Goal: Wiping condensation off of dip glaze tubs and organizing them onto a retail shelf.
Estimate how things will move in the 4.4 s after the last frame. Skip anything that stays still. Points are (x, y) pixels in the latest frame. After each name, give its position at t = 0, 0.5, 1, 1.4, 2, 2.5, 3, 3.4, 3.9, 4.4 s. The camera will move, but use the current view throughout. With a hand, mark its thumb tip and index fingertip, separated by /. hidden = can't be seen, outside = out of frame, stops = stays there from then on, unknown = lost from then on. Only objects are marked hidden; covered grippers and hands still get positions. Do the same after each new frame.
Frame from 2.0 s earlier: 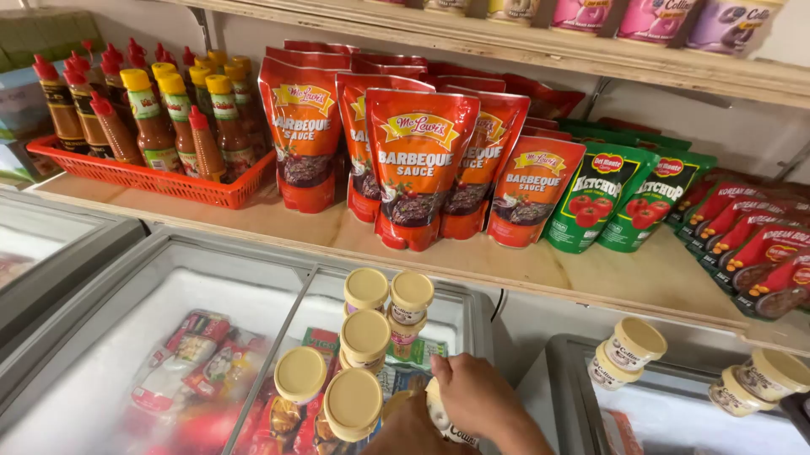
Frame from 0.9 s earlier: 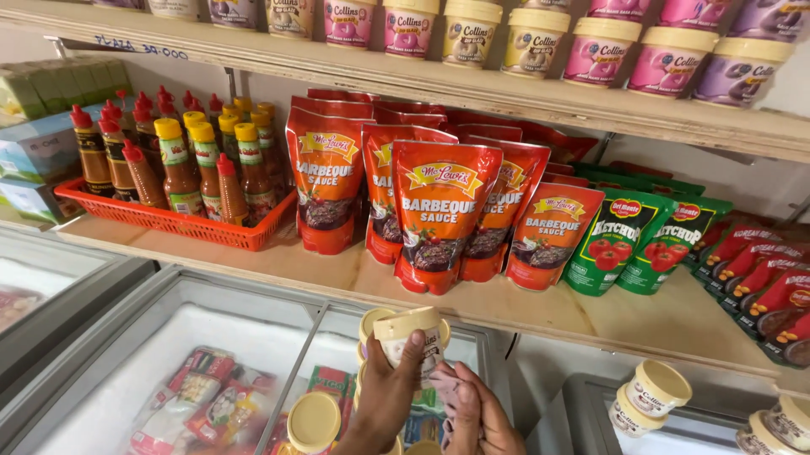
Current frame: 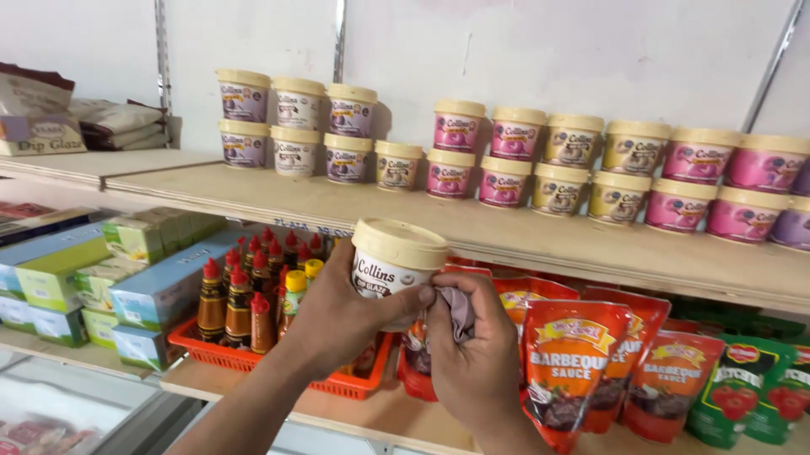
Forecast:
white Collins dip glaze tub: (396, 269) (245, 157) (210, 155) (214, 153) (214, 153) (213, 154) (208, 150) (209, 143) (209, 143) hidden
small mauve wiping cloth: (453, 311) (271, 201) (250, 209) (247, 209) (250, 210) (250, 211) (245, 207) (282, 257) (457, 452) hidden
left hand: (425, 290)/(394, 242) (247, 159)/(230, 155) (210, 156)/(196, 145) (223, 181)/(190, 172) (222, 181)/(182, 176) (219, 181)/(184, 174) (217, 180)/(174, 175) (212, 182)/(195, 167) outside outside
right hand: (431, 301)/(435, 283) (269, 202)/(270, 175) (250, 213)/(254, 201) (249, 210)/(252, 197) (252, 212)/(255, 197) (250, 213)/(255, 199) (244, 210)/(247, 193) (284, 258)/(275, 229) (437, 444)/(440, 427) outside

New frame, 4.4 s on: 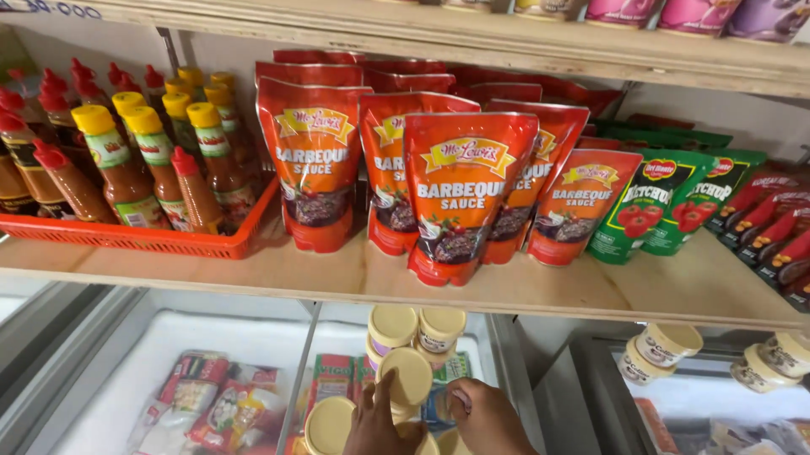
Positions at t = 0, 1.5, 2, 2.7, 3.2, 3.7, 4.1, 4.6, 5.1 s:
white Collins dip glaze tub: (405, 380) (416, 361) (455, 399) (460, 406) (456, 405) (471, 409) (425, 367) (480, 361) (449, 384)
small mauve wiping cloth: hidden (445, 369) (468, 360) (460, 380) (527, 401) (491, 369) (459, 388) (466, 381) (475, 374)
left hand: (421, 430)/(389, 368) (429, 357)/(428, 350) (488, 436)/(453, 371) (493, 437)/(458, 365) (495, 432)/(433, 375) (466, 376)/(450, 364) (452, 344)/(409, 342) (516, 394)/(453, 335) (472, 396)/(429, 327)
right hand: (454, 402)/(451, 396) (441, 378)/(457, 333) (467, 363)/(452, 346) (467, 383)/(456, 349) (558, 372)/(527, 377) (486, 365)/(473, 360) (466, 413)/(456, 390) (482, 367)/(461, 364) (469, 381)/(462, 342)

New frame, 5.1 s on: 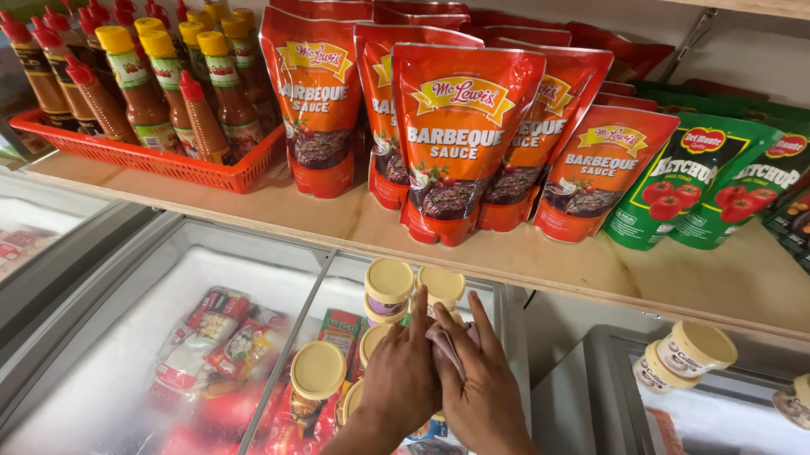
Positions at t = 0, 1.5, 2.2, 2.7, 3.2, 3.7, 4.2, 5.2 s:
white Collins dip glaze tub: (428, 354) (382, 354) (256, 270) outside outside outside outside outside
small mauve wiping cloth: (445, 344) (406, 314) (359, 321) (23, 58) outside outside outside outside
left hand: (451, 372)/(417, 294) (403, 392)/(396, 322) (260, 271)/(305, 254) outside outside outside outside outside
right hand: (438, 350)/(439, 309) (402, 310)/(418, 289) (386, 269)/(364, 285) outside outside outside outside outside

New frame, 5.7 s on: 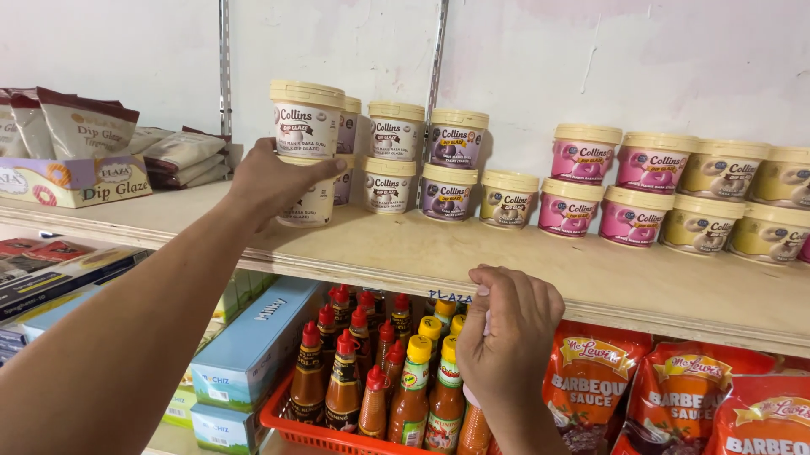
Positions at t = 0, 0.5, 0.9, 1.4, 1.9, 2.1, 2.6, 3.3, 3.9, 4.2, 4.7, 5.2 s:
white Collins dip glaze tub: (309, 195) (304, 197) (306, 200) (306, 202) (305, 202) (304, 202) (302, 201) (291, 190) (291, 190) hidden hidden hidden
small mauve wiping cloth: (476, 373) hidden hidden hidden hidden hidden hidden (516, 401) outside outside outside hidden
left hand: (337, 163)/(298, 161) (339, 180)/(272, 157) (340, 183)/(271, 158) (330, 166)/(273, 159) (326, 166)/(270, 159) (326, 165)/(269, 158) (337, 189)/(269, 159) (354, 241)/(249, 186) outside unknown
right hand: (482, 287)/(477, 275) (477, 293)/(476, 279) (482, 297)/(478, 281) (481, 298)/(476, 283) (481, 301)/(476, 284) (480, 302)/(476, 285) (480, 300)/(474, 284) (512, 330)/(489, 303) outside outside outside outside

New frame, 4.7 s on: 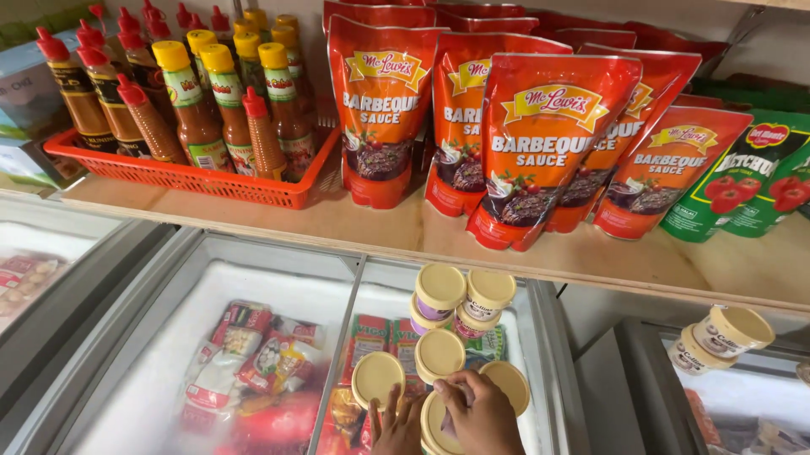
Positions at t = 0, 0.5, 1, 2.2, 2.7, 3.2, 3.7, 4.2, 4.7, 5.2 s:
white Collins dip glaze tub: hidden (426, 421) (425, 422) (402, 427) (398, 439) (417, 399) (439, 378) (437, 381) (394, 429) (392, 448)
cream-lidded dip glaze tub: (444, 423) (392, 375) (377, 367) (291, 391) (314, 388) (340, 385) (370, 382) (373, 322) stops
cream-lidded dip glaze tub: (377, 380) (377, 380) (377, 380) (377, 380) (377, 380) (377, 380) (366, 407) (371, 350) stops
small mauve wiping cloth: (453, 407) hidden hidden hidden hidden hidden hidden hidden (429, 415) hidden
left hand: (423, 423)/(422, 393) (418, 404)/(377, 352) (397, 398)/(379, 348) (320, 410)/(278, 384) unknown
right hand: (439, 387)/(450, 381) (434, 376)/(432, 377) (426, 419)/(438, 377) (409, 427)/(412, 382) (403, 443)/(407, 397) (404, 410)/(438, 362) (429, 378)/(467, 349) (426, 383)/(461, 352) (401, 424)/(402, 380) (418, 384)/(390, 414)

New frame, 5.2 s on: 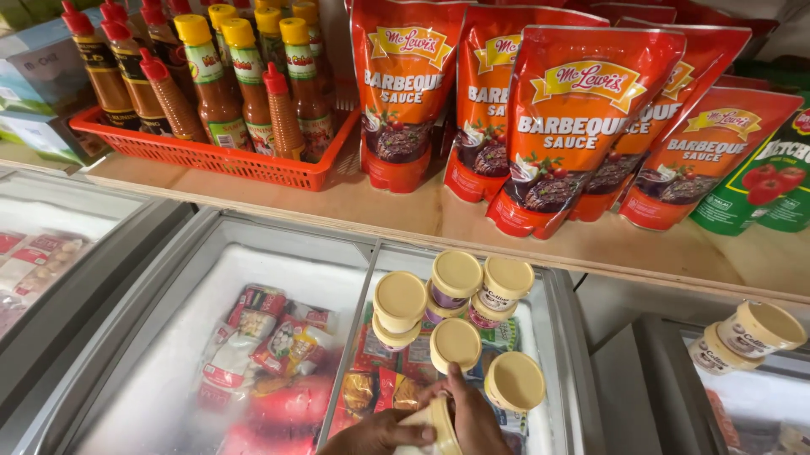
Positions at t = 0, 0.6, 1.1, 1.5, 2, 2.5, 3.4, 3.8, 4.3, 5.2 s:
white Collins dip glaze tub: (428, 432) (444, 428) (462, 404) (479, 424) (440, 383) (505, 390) (521, 381) (523, 372) (530, 298) outside
small mauve wiping cloth: hidden hidden (516, 389) (508, 370) hidden hidden hidden hidden (569, 356) outside
left hand: (428, 427)/(449, 416) (430, 388)/(457, 401) (435, 359)/(470, 369) (459, 372)/(486, 383) (436, 347)/(452, 365) (483, 368)/(498, 382) (528, 385)/(503, 352) (562, 421)/(514, 343) (548, 317)/(530, 264) outside
right hand: (454, 369)/(425, 397) (462, 361)/(441, 362) (542, 365)/(506, 355) (521, 346)/(498, 370) (467, 387)/(461, 368) (507, 356)/(509, 339) (540, 361)/(514, 351) (572, 354)/(547, 362) (574, 324)/(555, 336) outside

